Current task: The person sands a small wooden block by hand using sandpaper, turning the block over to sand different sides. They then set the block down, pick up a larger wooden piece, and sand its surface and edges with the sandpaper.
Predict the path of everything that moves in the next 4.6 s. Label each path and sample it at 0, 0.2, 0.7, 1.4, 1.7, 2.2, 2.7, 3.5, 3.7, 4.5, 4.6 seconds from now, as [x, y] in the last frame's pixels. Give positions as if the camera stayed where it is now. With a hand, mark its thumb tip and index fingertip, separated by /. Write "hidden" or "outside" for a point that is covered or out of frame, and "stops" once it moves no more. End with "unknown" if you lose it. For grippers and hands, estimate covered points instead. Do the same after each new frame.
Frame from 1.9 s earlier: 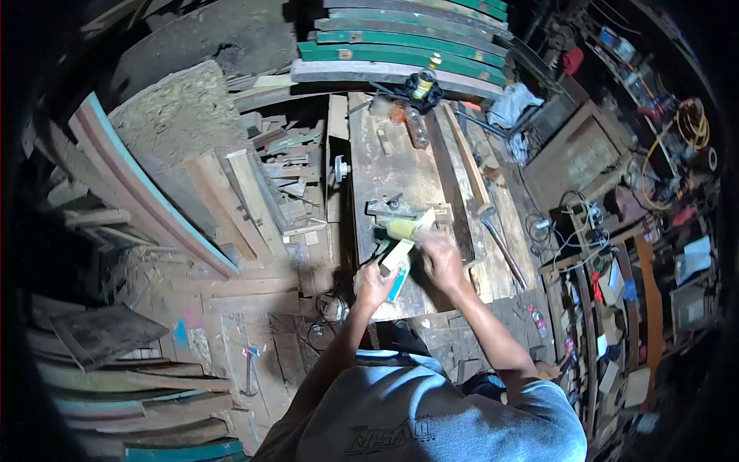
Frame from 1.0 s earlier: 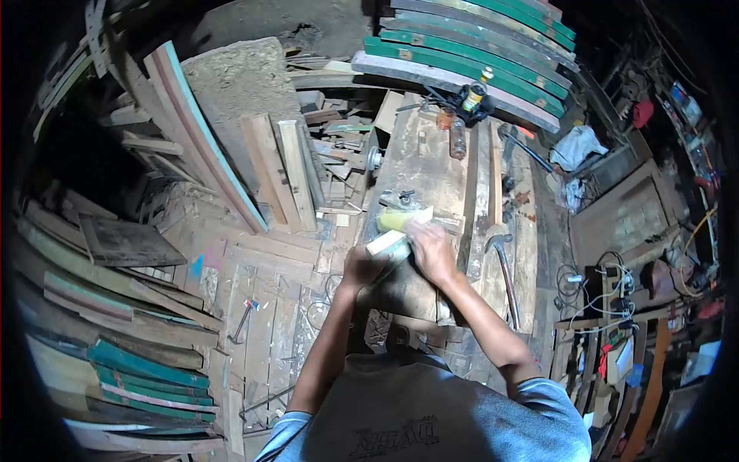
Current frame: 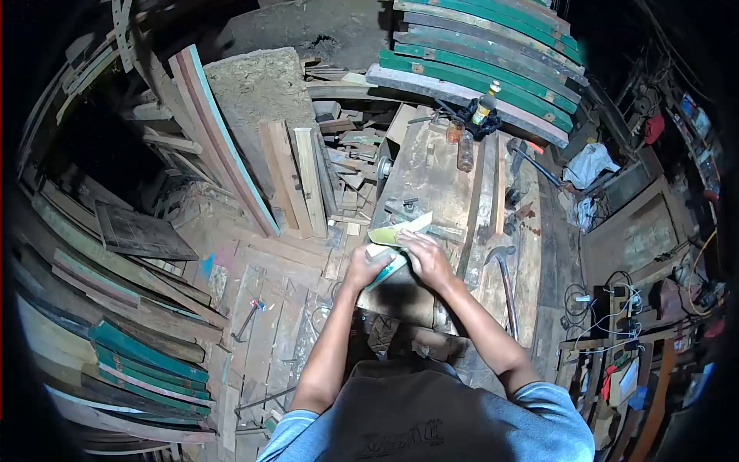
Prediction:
yellow-green sandpaper: [388, 236] [391, 232] [413, 220] [419, 211] [413, 210] [418, 209] [410, 207] [410, 206] [419, 206] [421, 212] [398, 234]
right hand: [410, 249]/[400, 238] [407, 248]/[400, 236] [429, 241]/[420, 230] [425, 233]/[416, 222] [425, 231]/[419, 219] [425, 232]/[418, 220] [424, 227]/[416, 218] [422, 232]/[414, 221] [429, 229]/[422, 218] [431, 237]/[420, 227] [423, 245]/[413, 236]

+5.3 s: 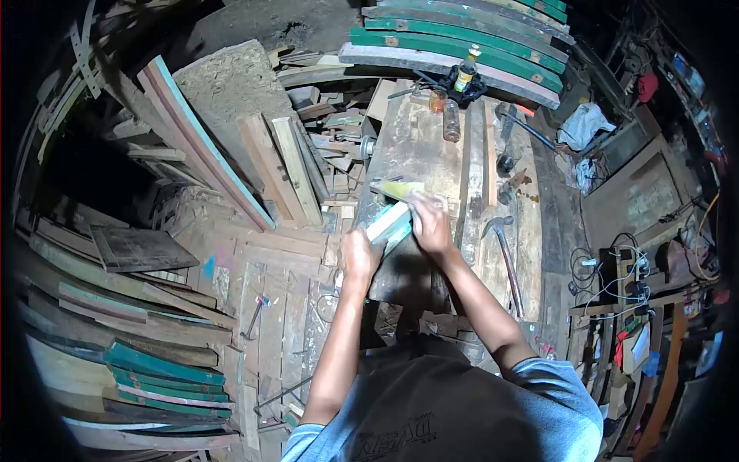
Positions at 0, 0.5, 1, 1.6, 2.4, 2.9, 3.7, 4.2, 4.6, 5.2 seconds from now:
yellow-green sandpaper: [401, 191] [395, 199] [375, 219] [377, 214] [374, 218] [377, 214] [377, 205] [394, 192] [384, 200] [392, 187]
right hand: [414, 219]/[401, 204] [408, 219]/[399, 209] [400, 228]/[390, 221] [404, 225]/[391, 213] [404, 224]/[391, 214] [406, 222]/[394, 213] [400, 213]/[393, 201] [407, 213]/[400, 204] [399, 211]/[395, 205] [406, 210]/[400, 203]

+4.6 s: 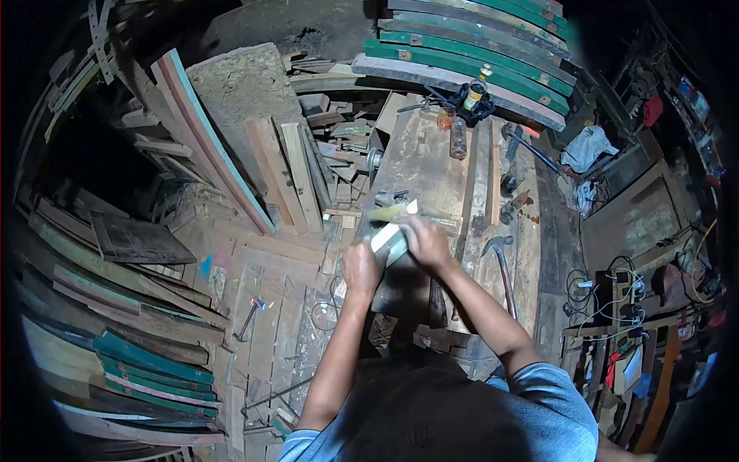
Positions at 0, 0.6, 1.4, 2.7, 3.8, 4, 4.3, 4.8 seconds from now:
yellow-green sandpaper: [389, 214] [398, 201] [398, 202] [403, 199] [395, 212] [402, 202] [448, 183] [482, 251]
right hand: [404, 225]/[400, 220] [410, 225]/[405, 217] [409, 225]/[403, 217] [411, 225]/[409, 215] [416, 218]/[412, 211] [417, 223]/[414, 215] [449, 195]/[450, 192] [492, 259]/[488, 259]

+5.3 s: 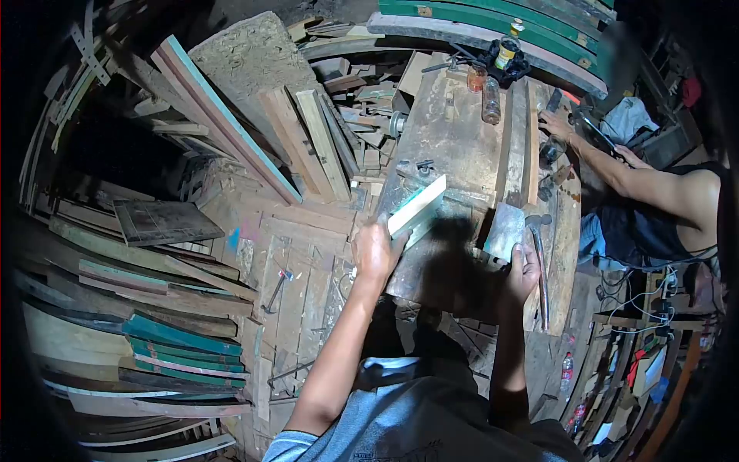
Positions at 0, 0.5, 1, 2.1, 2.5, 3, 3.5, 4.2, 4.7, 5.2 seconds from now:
pale wooden block: [416, 206] [425, 201] [404, 220] [405, 235] [412, 235] [412, 237] [419, 239] [417, 215] [425, 213] [422, 212]
yellow-green sandpaper: [505, 231] [517, 247] [519, 267] [447, 239] [443, 233] [433, 232] [455, 213] [431, 200] [418, 211] [424, 207]
left hand: [406, 234]/[388, 225] [410, 227]/[410, 189] [465, 224]/[467, 177] [420, 271]/[423, 233] [427, 269]/[411, 222] [417, 269]/[399, 220] [404, 271]/[395, 218] [412, 253]/[409, 195] [403, 246]/[408, 202] [402, 248]/[404, 198]
right hand: [519, 245]/[514, 243] [525, 262]/[521, 258] [522, 289]/[522, 281] [450, 255]/[452, 237] [435, 256]/[447, 232] [418, 250]/[444, 223] [438, 231]/[467, 199] [433, 215]/[438, 200] [408, 221]/[426, 204] [410, 221]/[430, 197]

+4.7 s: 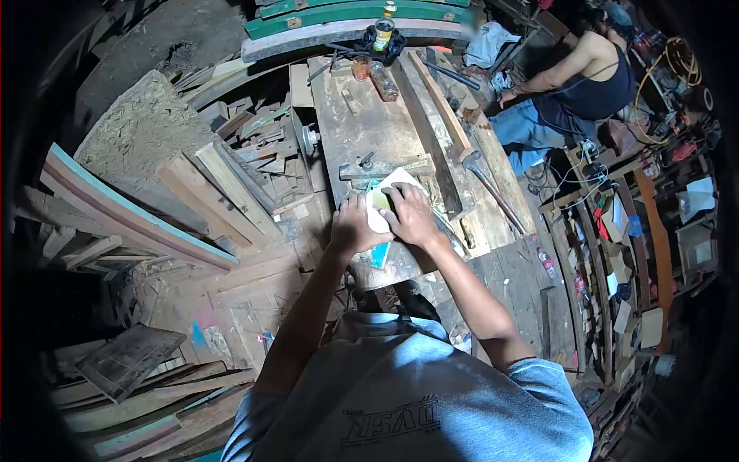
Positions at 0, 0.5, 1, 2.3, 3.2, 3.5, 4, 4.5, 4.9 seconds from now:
yellow-green sandpaper: [386, 200] [386, 194] [380, 203] [388, 201] [391, 211] [391, 211] [384, 214] [393, 196] [389, 216]
right hand: [383, 212]/[388, 191] [382, 212]/[385, 184] [379, 221]/[381, 194] [397, 216]/[387, 200] [402, 220]/[391, 210] [404, 222]/[395, 211] [397, 215]/[393, 206] [408, 209]/[401, 197] [405, 222]/[396, 213]

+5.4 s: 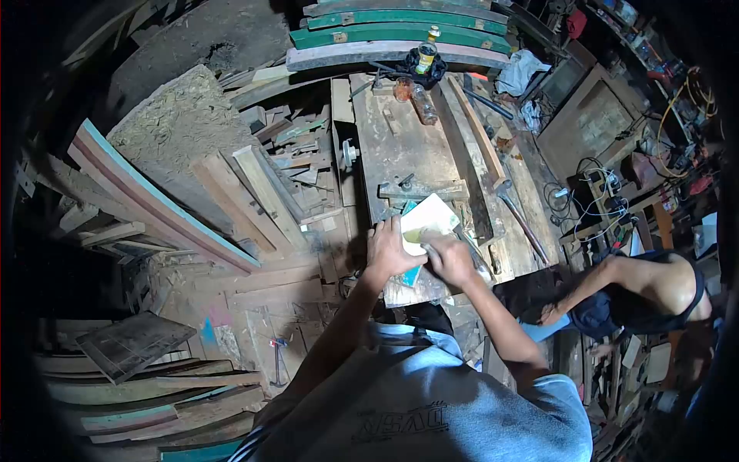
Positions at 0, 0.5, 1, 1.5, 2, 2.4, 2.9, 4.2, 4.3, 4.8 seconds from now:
yellow-green sandpaper: [420, 236] [439, 213] [428, 225] [410, 226] [426, 220] [419, 226] [411, 236] [438, 215] [418, 239] [430, 225]
left hand: [421, 256]/[399, 220] [421, 256]/[398, 221] [422, 257]/[397, 222] [423, 258]/[395, 221] [425, 261]/[384, 198] [425, 261]/[384, 200] [427, 260]/[390, 204] stops
right hand: [435, 241]/[431, 232] [441, 232]/[438, 224] [440, 236]/[436, 228] [425, 231]/[422, 223] [441, 234]/[434, 223] [434, 237]/[427, 227] [425, 244]/[418, 233] [447, 235]/[438, 219] [441, 250]/[430, 235] [442, 243]/[438, 229]

